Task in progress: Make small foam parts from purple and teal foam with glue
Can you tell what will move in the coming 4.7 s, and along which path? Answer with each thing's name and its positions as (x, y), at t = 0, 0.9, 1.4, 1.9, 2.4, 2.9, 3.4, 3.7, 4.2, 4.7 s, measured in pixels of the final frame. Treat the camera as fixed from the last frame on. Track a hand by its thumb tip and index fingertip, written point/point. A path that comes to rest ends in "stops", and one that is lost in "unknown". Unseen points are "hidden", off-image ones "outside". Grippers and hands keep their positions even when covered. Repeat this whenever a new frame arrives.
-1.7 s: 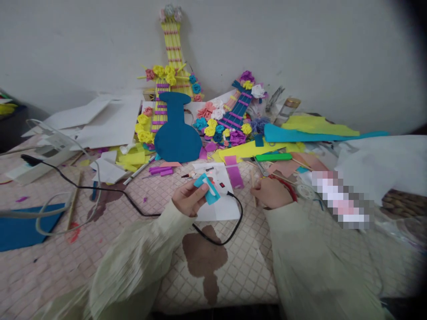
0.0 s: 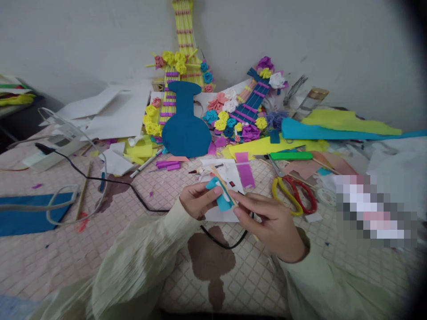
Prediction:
small teal foam piece with white strip: (220, 194) (220, 190) (219, 192) (218, 193) (218, 192) (220, 190) (218, 192) (218, 191) (221, 191) (215, 186)
thin wooden stick: (230, 196) (233, 195) (230, 199) (228, 198) (230, 199) (238, 201) (230, 202) (253, 195) (272, 196) (272, 184)
left hand: (224, 190)/(225, 186) (222, 190)/(224, 186) (224, 189)/(225, 185) (224, 191)/(223, 187) (223, 190)/(223, 186) (222, 188)/(224, 183) (222, 189)/(222, 184) (220, 188)/(221, 182) (222, 189)/(223, 181) (220, 187)/(218, 180)
right hand: (239, 210)/(226, 193) (241, 210)/(231, 187) (238, 212)/(226, 192) (234, 212)/(224, 194) (234, 214)/(227, 193) (241, 212)/(233, 190) (234, 216)/(226, 196) (255, 206)/(254, 184) (268, 182)/(267, 182) (222, 191)/(219, 191)

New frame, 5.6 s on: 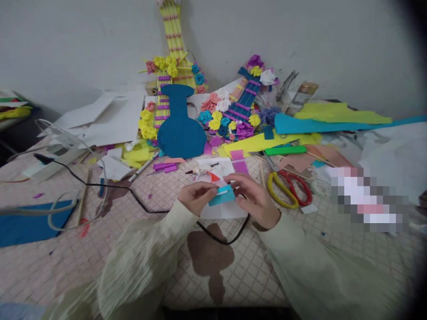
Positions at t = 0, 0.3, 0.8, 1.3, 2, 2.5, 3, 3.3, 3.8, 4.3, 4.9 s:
left hand: (219, 191)/(220, 191) (221, 191)/(219, 188) (222, 191)/(217, 192) (228, 205)/(223, 188) (222, 203)/(225, 192) (221, 205)/(226, 193) (221, 202)/(227, 190) (222, 202)/(225, 191) (222, 195)/(221, 191) stops
right hand: (233, 197)/(224, 182) (232, 196)/(222, 195) (230, 196)/(222, 196) (232, 194)/(229, 190) (233, 201)/(231, 198) (233, 203)/(232, 197) (233, 201)/(233, 193) (233, 199)/(232, 193) (230, 196)/(229, 189) (229, 196)/(229, 189) (233, 191)/(232, 183)

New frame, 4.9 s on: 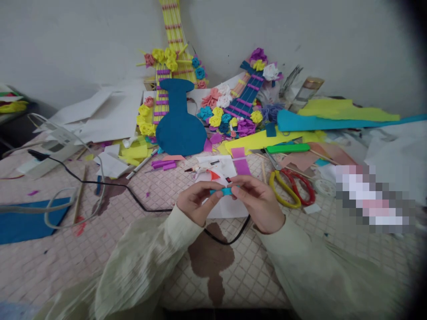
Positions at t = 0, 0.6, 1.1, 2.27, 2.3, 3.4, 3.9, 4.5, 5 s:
left hand: (222, 195)/(223, 189) (224, 195)/(220, 187) (225, 195)/(225, 190) (223, 194)/(221, 186) (223, 193)/(221, 186) (225, 195)/(225, 191) (224, 192)/(220, 190) (219, 187)/(217, 186) (218, 191)/(217, 181)
right hand: (233, 191)/(232, 182) (229, 195)/(228, 184) (230, 196)/(231, 183) (227, 196)/(226, 185) (227, 196)/(226, 189) (228, 194)/(232, 202) (228, 198)/(233, 205) (236, 185)/(236, 195) (229, 176)/(229, 180)

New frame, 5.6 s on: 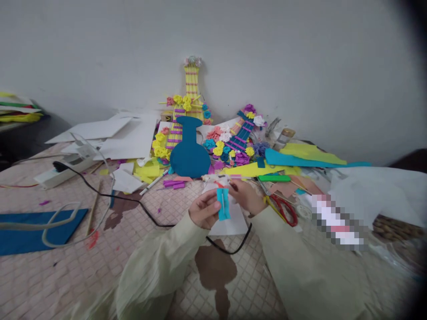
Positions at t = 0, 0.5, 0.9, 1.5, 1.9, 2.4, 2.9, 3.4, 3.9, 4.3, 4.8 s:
small teal foam piece with white strip: (223, 204) (223, 201) (228, 205) (231, 208) (216, 192) (219, 194) stops
white hot glue gun: (225, 182) (270, 164) (270, 174) (269, 191) (263, 205) (257, 204) stops
left hand: (221, 204)/(221, 192) (224, 201)/(222, 193) (228, 204)/(223, 201) (230, 207)/(225, 202) (216, 194)/(210, 192) (218, 197)/(214, 192) (220, 199)/(217, 194) (220, 199)/(216, 194) stops
right hand: (225, 186)/(229, 190) (266, 176)/(263, 176) unknown

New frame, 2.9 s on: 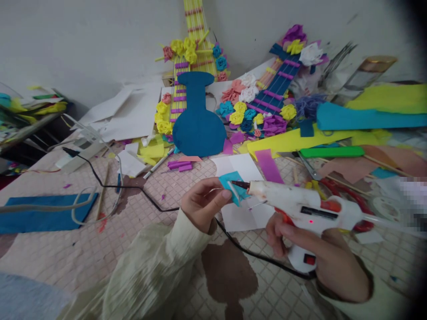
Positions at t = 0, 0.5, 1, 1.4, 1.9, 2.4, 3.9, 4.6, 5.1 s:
small teal foam piece with white strip: (234, 188) (233, 188) (233, 188) (233, 187) (230, 186) (227, 183) (204, 168) (175, 160) (207, 177)
thin wooden stick: (296, 176) (296, 176) (296, 176) (296, 176) (296, 176) (296, 176) (296, 176) (296, 176) (299, 197)
white hot glue gun: (304, 212) (304, 213) (304, 213) (305, 212) (303, 212) (303, 213) (304, 205) (236, 181) (239, 175)
left hand: (230, 195)/(226, 185) (230, 195)/(226, 184) (229, 194)/(225, 185) (228, 194)/(224, 185) (226, 191)/(221, 183) (223, 189)/(218, 179) (201, 173)/(194, 164) (171, 169)/(160, 158) (203, 184)/(194, 172)
right hand: (278, 223)/(278, 241) (278, 225)/(284, 250) (279, 225)/(287, 253) (279, 225)/(288, 251) (279, 226)/(286, 252) (276, 225)/(286, 252) (274, 210)/(271, 227) (230, 172)/(234, 185) (294, 190)/(301, 196)

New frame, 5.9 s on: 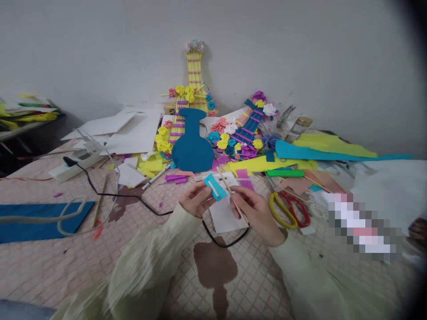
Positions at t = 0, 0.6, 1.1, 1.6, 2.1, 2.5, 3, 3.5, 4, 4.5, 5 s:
small teal foam piece with white strip: (216, 187) (221, 194) (220, 195) stops
thin wooden stick: (236, 202) (237, 217) (236, 217) (236, 217) (235, 216) (231, 211) (231, 213) (232, 213) stops
left hand: (213, 190)/(209, 184) (220, 195)/(218, 191) (219, 195)/(217, 191) (220, 195)/(218, 191) (219, 196)/(217, 191) (219, 197)/(216, 192) (221, 198)/(216, 194) (221, 199)/(217, 194) (221, 197)/(219, 192) (221, 199)/(215, 196) (221, 198)/(218, 192)
right hand: (234, 195)/(228, 190) (235, 210)/(226, 197) (234, 211)/(228, 199) (235, 209)/(228, 199) (234, 212)/(227, 200) (232, 215)/(225, 203) (232, 216)/(224, 203) (233, 217)/(225, 203) (236, 214)/(227, 201) (232, 219)/(224, 204) (235, 218)/(230, 201)

